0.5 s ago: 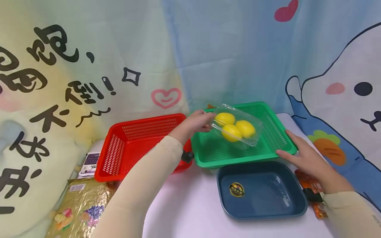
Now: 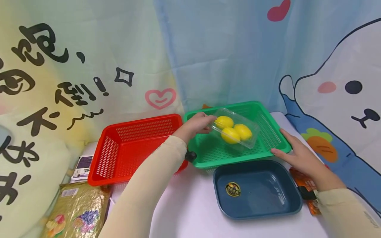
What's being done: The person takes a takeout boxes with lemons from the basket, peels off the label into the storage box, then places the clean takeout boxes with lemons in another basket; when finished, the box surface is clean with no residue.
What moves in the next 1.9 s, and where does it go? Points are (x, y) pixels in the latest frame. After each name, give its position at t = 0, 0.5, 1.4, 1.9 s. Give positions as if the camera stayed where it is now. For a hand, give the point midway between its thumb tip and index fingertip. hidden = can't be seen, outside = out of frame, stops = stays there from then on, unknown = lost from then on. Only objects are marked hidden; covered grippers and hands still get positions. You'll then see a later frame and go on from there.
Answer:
clear plastic takeout box with three lemons: (234, 129) (235, 133) (235, 136) (234, 137)

